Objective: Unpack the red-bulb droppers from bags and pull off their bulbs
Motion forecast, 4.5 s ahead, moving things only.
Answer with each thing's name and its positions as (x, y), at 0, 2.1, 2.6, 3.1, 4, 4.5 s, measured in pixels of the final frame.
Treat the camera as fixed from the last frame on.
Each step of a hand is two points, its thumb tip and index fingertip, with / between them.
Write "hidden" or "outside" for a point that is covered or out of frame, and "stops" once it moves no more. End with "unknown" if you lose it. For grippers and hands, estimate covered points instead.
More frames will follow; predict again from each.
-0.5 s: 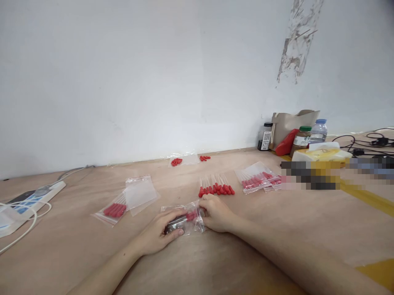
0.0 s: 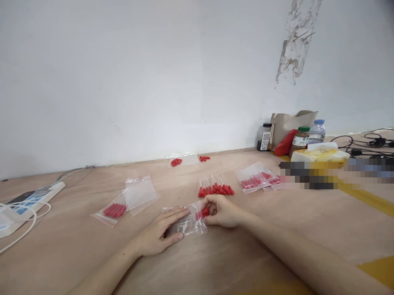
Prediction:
clear zip bag: (187, 220) (139, 195) stops
clear zip bag: (113, 209) (113, 209) (114, 209) (98, 191) (182, 210) (180, 202)
bunch of red-bulb droppers: (200, 214) (221, 188) (221, 188) (221, 188) (226, 187) (226, 187)
left hand: (181, 235)/(190, 211) (127, 196)/(132, 194) (119, 204)/(111, 209) (94, 192)/(83, 188) (187, 216)/(186, 209) (192, 215)/(195, 221)
right hand: (204, 223)/(203, 212) (221, 203)/(214, 200) (221, 204)/(215, 202) (220, 204)/(214, 201) (205, 211)/(202, 215) (202, 211)/(201, 213)

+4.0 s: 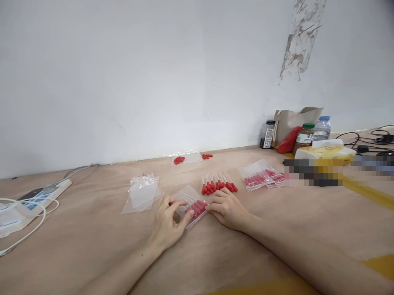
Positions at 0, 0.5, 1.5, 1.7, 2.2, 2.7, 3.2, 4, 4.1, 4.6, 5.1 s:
clear zip bag: (188, 205) (186, 197) (186, 198) (186, 199) (196, 213) (199, 219) (200, 219) (200, 220) (198, 220) (194, 220) (188, 219)
red-bulb dropper: hidden hidden hidden hidden hidden hidden hidden (210, 211) (211, 210) (213, 211) (219, 208)
pair of red-bulb droppers: hidden hidden hidden hidden hidden hidden hidden hidden hidden (209, 217) (215, 223)
bunch of red-bulb droppers: hidden hidden hidden hidden hidden hidden hidden (197, 224) (196, 223) (191, 223) (186, 222)
left hand: (191, 212)/(190, 205) (197, 212)/(199, 217) (197, 209)/(199, 216) (194, 208)/(196, 214) (189, 215)/(194, 204) (195, 227)/(195, 213) (196, 227)/(197, 215) (195, 229)/(196, 213) (193, 230)/(193, 214) (189, 230)/(190, 213) (183, 229)/(184, 211)
right hand: (209, 208)/(206, 211) (206, 208)/(204, 210) (201, 210)/(198, 211) (200, 213)/(196, 215) (214, 217)/(214, 221) (209, 210)/(202, 211) (210, 217)/(203, 217) (216, 216)/(208, 216) (217, 212)/(210, 211) (218, 226)/(209, 209) (230, 211)/(224, 205)

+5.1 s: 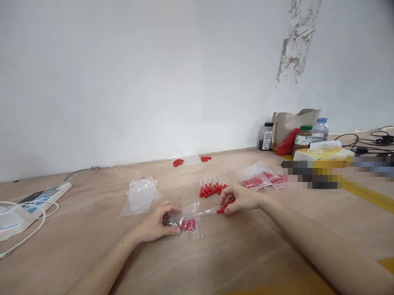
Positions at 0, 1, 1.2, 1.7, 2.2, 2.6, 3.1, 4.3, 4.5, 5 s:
red-bulb dropper: (217, 211) (234, 212) (233, 192) (220, 187) (225, 187) (224, 188) (224, 187) hidden hidden hidden
pair of red-bulb droppers: (212, 226) (224, 242) (226, 243) (227, 244) (199, 200) (191, 186) (196, 187) stops
bunch of red-bulb droppers: (183, 225) (182, 223) (182, 223) (182, 223) (182, 223) (182, 223) (182, 223) (190, 220) (193, 219) (201, 209)
left hand: (181, 232)/(182, 214) (239, 274)/(237, 238) (235, 264)/(238, 245) (238, 258)/(233, 253) (209, 211)/(210, 209) (197, 190)/(196, 189) (198, 191)/(196, 184) (189, 223)/(194, 207) (188, 227)/(193, 207) (186, 239)/(190, 210)
right hand: (227, 214)/(222, 207) (231, 218)/(230, 212) (228, 195)/(230, 195) (212, 182)/(213, 176) (224, 189)/(223, 191) (223, 195)/(221, 196) (223, 198)/(220, 198) (196, 231)/(194, 224) (200, 229)/(197, 225) (205, 211)/(200, 203)

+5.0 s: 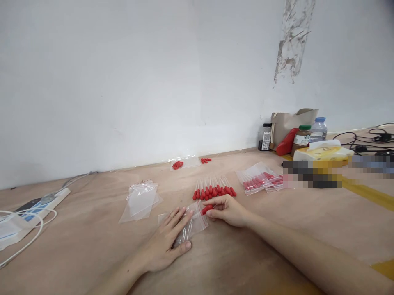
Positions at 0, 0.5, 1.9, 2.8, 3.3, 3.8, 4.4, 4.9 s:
clear zip bag: (185, 223) (185, 223) (141, 205) (133, 211) stops
clear zip bag: (254, 178) (254, 178) (253, 178) (253, 178) (259, 177) (220, 234) (194, 244) (191, 245)
bunch of red-bulb droppers: (203, 212) (217, 190) (214, 189) (214, 189) (214, 189) hidden hidden hidden
bunch of red-bulb droppers: hidden hidden hidden hidden hidden (224, 241) (202, 248) (200, 246)
left hand: (188, 245)/(191, 213) (187, 248)/(193, 224) (148, 203)/(146, 196) (192, 188)/(190, 188) (188, 189)/(190, 188) (183, 190)/(185, 192) (200, 240)/(205, 220) (200, 224)/(209, 216)
right hand: (207, 215)/(201, 207) (223, 182)/(220, 183) (260, 174)/(264, 170) (257, 179)/(262, 172) (264, 169)/(265, 161) (224, 211)/(217, 200) (211, 216)/(221, 220) (210, 228)/(218, 232)

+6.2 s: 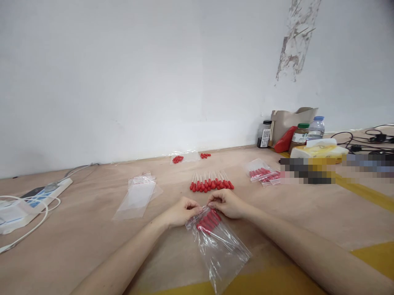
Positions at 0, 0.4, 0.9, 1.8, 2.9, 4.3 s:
clear zip bag: (219, 244) (219, 246) (219, 247) (217, 240) (222, 244) (208, 217)
bunch of red-bulb droppers: (209, 229) (210, 232) (210, 232) (208, 225) (209, 229) (202, 213)
left hand: (207, 209)/(202, 221) (208, 214)/(202, 216) (207, 213)/(201, 216) (196, 213)/(204, 211) (196, 215)/(204, 218) (197, 222)/(199, 209)
right hand: (209, 206)/(210, 209) (205, 210)/(203, 210) (207, 210)/(206, 215) (208, 205)/(207, 209) (207, 212)/(206, 218) (218, 210)/(221, 206)

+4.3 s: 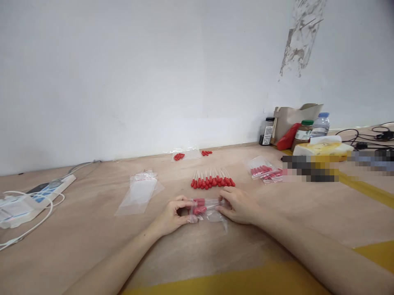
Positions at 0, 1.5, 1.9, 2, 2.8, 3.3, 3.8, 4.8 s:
bunch of red-bulb droppers: (203, 210) (186, 212) (182, 212) (176, 215) (156, 198) (187, 180) stops
left hand: (197, 218)/(200, 206) (178, 217)/(184, 213) (184, 216)/(177, 214) (178, 222)/(171, 216) (166, 194)/(156, 201) (191, 171)/(190, 172) unknown
right hand: (219, 207)/(221, 203) (224, 214)/(220, 201) (223, 214)/(219, 202) (223, 214)/(219, 201) (223, 213)/(220, 203) (223, 212)/(219, 204) (223, 213)/(219, 203) (221, 210)/(216, 199)

